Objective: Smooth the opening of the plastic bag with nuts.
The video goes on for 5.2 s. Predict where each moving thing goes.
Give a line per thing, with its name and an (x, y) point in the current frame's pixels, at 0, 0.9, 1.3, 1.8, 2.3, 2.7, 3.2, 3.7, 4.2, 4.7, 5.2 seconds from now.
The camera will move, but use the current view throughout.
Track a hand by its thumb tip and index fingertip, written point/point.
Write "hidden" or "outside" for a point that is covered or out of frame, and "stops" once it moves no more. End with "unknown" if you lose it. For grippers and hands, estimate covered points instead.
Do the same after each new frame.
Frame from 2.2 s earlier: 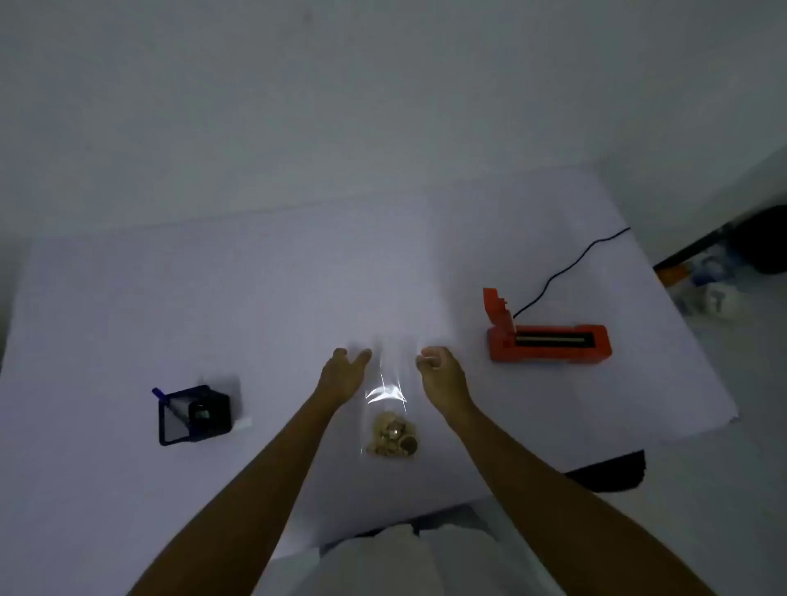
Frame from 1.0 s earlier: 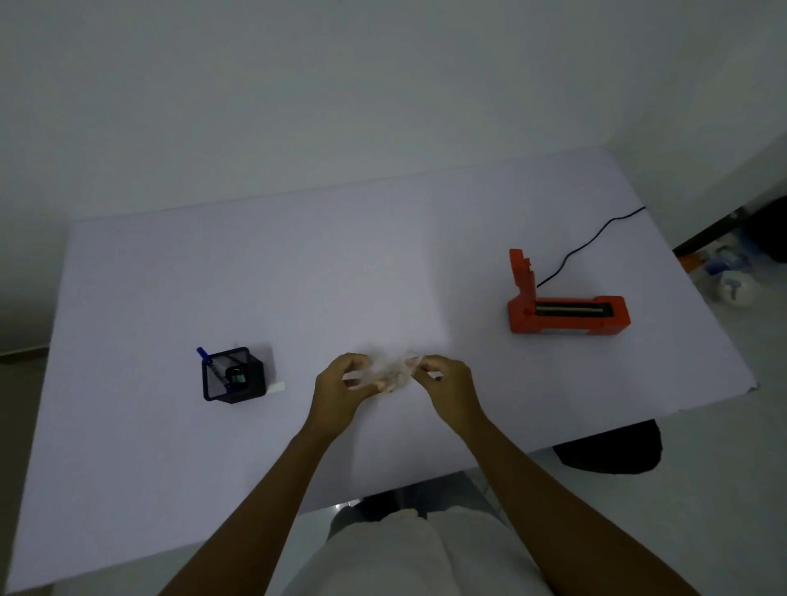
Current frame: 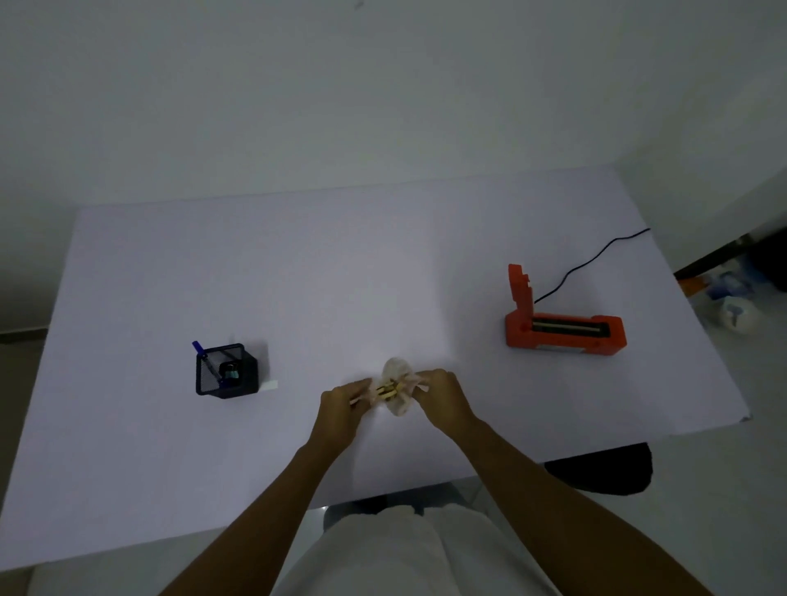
clear plastic bag of nuts: (395, 387) (400, 372) (396, 371) (398, 367) (398, 369) (397, 366) (394, 368) (397, 371) (394, 361) (394, 362) (396, 356)
left hand: (372, 399)/(375, 391) (385, 388)/(384, 388) (394, 389)/(390, 378) (385, 374)/(388, 376) (384, 370)/(381, 379) (385, 369)/(365, 381) (386, 373)/(369, 370) (385, 372)/(389, 372) (413, 377)/(394, 377) (417, 382)/(400, 377) (419, 386)/(399, 369)
right hand: (415, 391)/(411, 404) (417, 383)/(416, 378) (412, 379)/(411, 376) (416, 370)/(415, 371) (416, 371)/(420, 374) (410, 374)/(432, 375) (412, 372)/(411, 366) (420, 375)/(403, 375) (409, 353)/(407, 350) (388, 329)/(372, 344) (394, 307)/(379, 322)

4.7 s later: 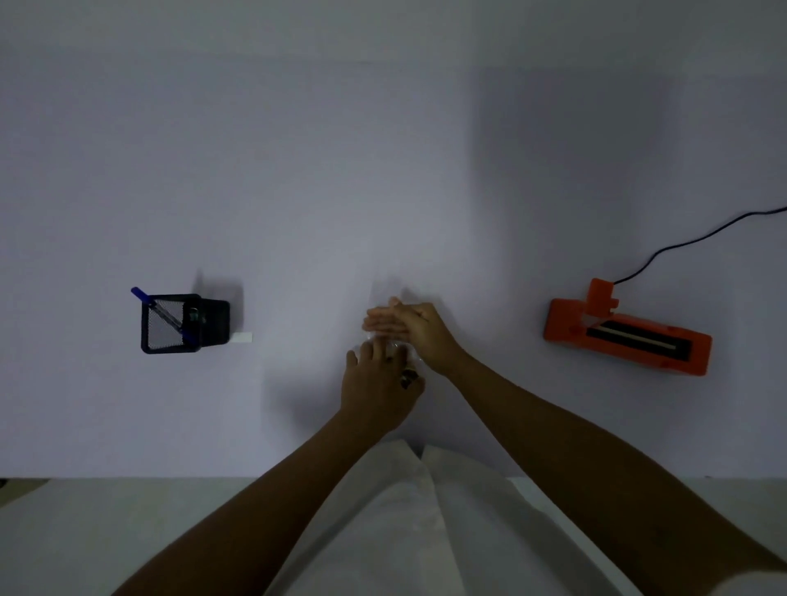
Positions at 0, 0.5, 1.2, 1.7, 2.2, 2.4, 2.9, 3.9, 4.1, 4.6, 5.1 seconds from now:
clear plastic bag of nuts: (395, 340) (399, 331) (398, 332) (393, 335) (398, 329) (400, 330) (399, 331) (405, 336) (400, 335) (403, 348) (436, 393)
left hand: (418, 374)/(400, 357) (420, 381)/(400, 346) (422, 378)/(401, 345) (418, 381)/(399, 346) (420, 383)/(401, 344) (421, 384)/(403, 344) (420, 385)/(403, 347) (412, 289)/(375, 267) (409, 281)/(396, 292) (411, 297)/(412, 303) (422, 354)/(426, 354)
right hand: (394, 301)/(371, 313) (409, 268)/(385, 283) (409, 272)/(383, 281) (387, 298)/(367, 305) (408, 248)/(387, 253) (415, 266)/(389, 268) (410, 311)/(385, 315) (439, 258)/(415, 260) (438, 257)/(416, 260) (446, 291)/(449, 280) (466, 376)/(461, 376)

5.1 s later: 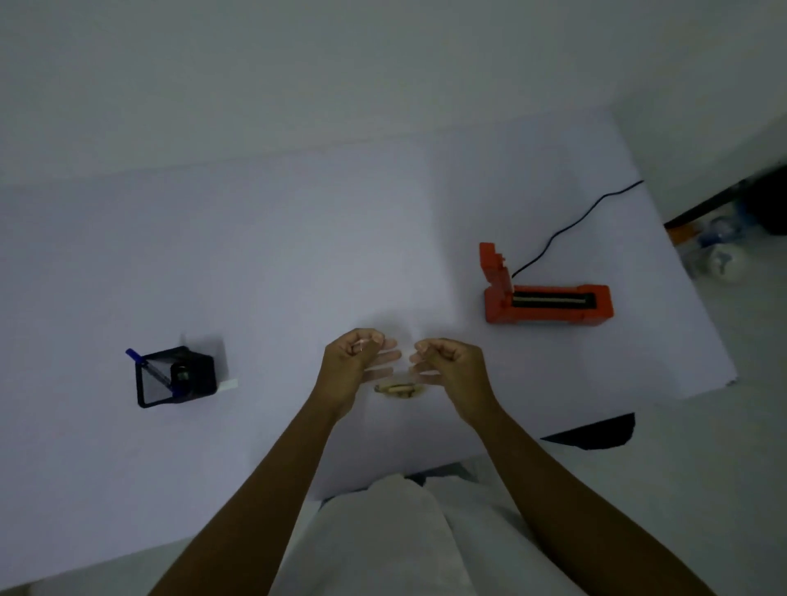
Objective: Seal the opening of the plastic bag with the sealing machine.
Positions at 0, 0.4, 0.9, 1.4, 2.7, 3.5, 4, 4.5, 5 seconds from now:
clear plastic bag of nuts: (400, 371) (477, 387) (557, 346) (564, 349) (561, 351) (565, 350) (561, 351) (554, 361) (560, 353)
left hand: (379, 341)/(385, 344) (463, 354)/(466, 357) (536, 330)/(538, 334) (552, 330)/(554, 336) (540, 330)/(548, 337) (542, 330)/(547, 336) (541, 331)/(548, 337) (530, 341)/(526, 331) (542, 331)/(545, 337)
right hand: (419, 350)/(415, 351) (503, 366)/(495, 370) (580, 326)/(570, 333) (582, 325)/(573, 333) (583, 327)/(576, 337) (601, 310)/(603, 321) (569, 265)/(564, 229) (501, 288)/(479, 257) (570, 253)/(561, 227)

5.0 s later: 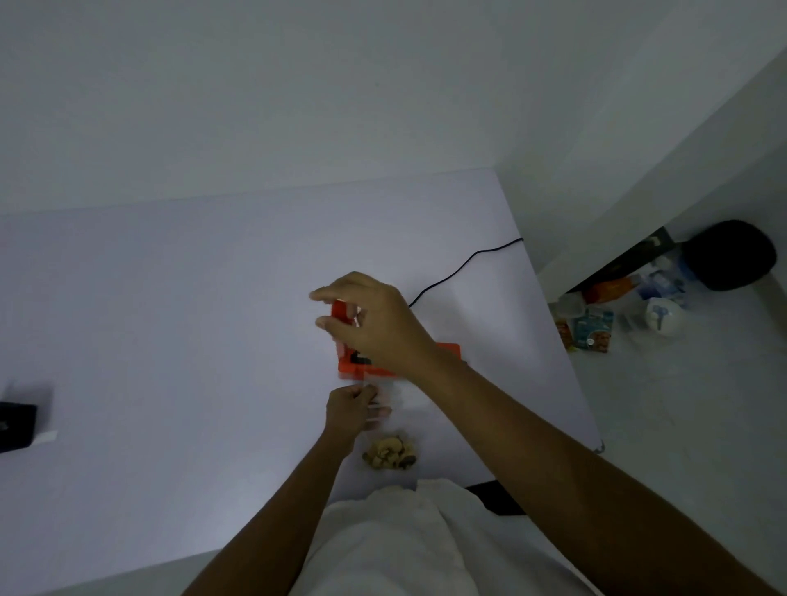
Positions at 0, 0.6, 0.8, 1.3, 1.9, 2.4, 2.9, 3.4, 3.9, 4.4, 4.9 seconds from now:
right hand: (321, 319)/(315, 292) (438, 332)/(438, 321) (446, 336)/(448, 329) (451, 350)/(455, 349) (451, 351)/(461, 362) (450, 350)/(458, 368) (451, 351)/(458, 369) (451, 350)/(457, 371) (452, 341)/(460, 350) (389, 328)/(388, 309) (302, 314)/(294, 298)

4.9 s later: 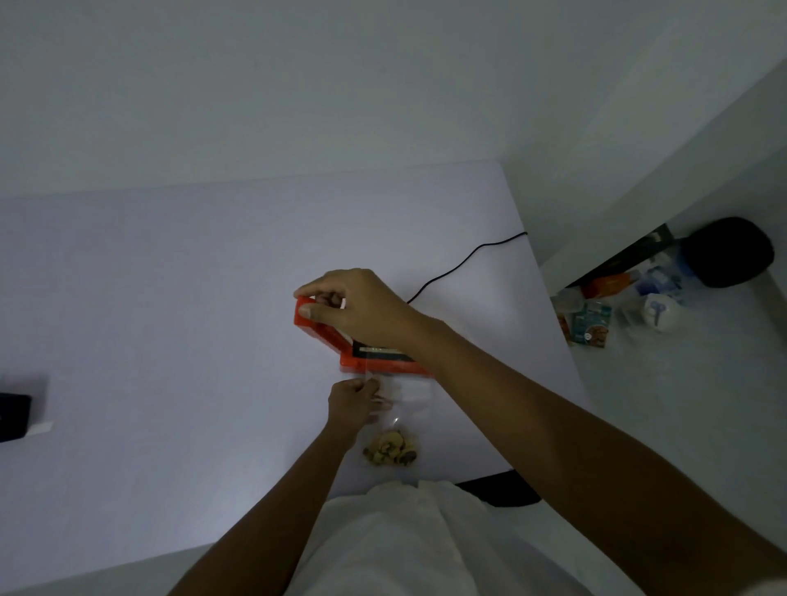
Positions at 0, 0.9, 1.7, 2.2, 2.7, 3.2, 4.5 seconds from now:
clear plastic bag of nuts: (395, 412) (398, 412) (398, 405) (402, 395) (404, 394) (408, 389) (312, 422)
left hand: (375, 384)/(381, 392) (378, 375)/(383, 382) (380, 363)/(386, 367) (383, 355)/(390, 361) (388, 354)/(393, 363) (398, 354)/(406, 358) (285, 398)/(299, 398)
right hand: (307, 307)/(298, 291) (455, 376)/(452, 348) (436, 376)/(446, 337) (438, 376)/(447, 336) (437, 377)/(446, 336) (436, 378)/(447, 337) (339, 427)/(333, 418)

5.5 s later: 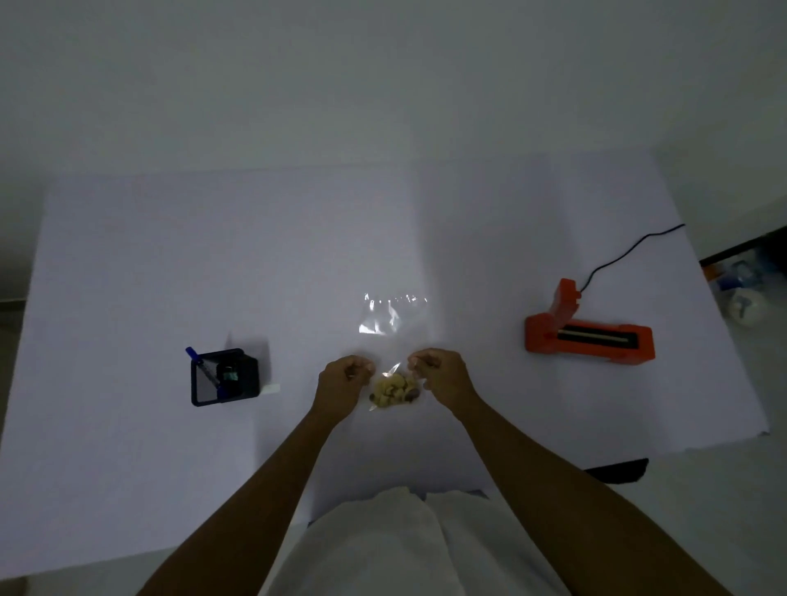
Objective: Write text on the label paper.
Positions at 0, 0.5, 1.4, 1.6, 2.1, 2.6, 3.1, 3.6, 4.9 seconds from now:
blue marker pen: (204, 370) (204, 370) (204, 370) (204, 370) (193, 358) (224, 349) (261, 353) (327, 347) (282, 367)
small blue pen cap: hidden hidden hidden hidden hidden (161, 371) (204, 387) (209, 432) hidden
left hand: (369, 368)/(372, 371) (363, 366)/(373, 369) (268, 343)/(258, 338) (185, 350)/(162, 340) (180, 347)/(178, 358) (140, 364)/(157, 392) (200, 383)/(204, 403) (211, 431)/(212, 441) (225, 409)/(207, 379)
right hand: (411, 364)/(409, 365) (414, 359)/(418, 366) (376, 343)/(383, 345) (303, 358)/(308, 364) (208, 385)/(214, 395) (200, 340)/(180, 358) (244, 345)/(229, 365) (309, 340)/(294, 356) (259, 378)/(256, 375)

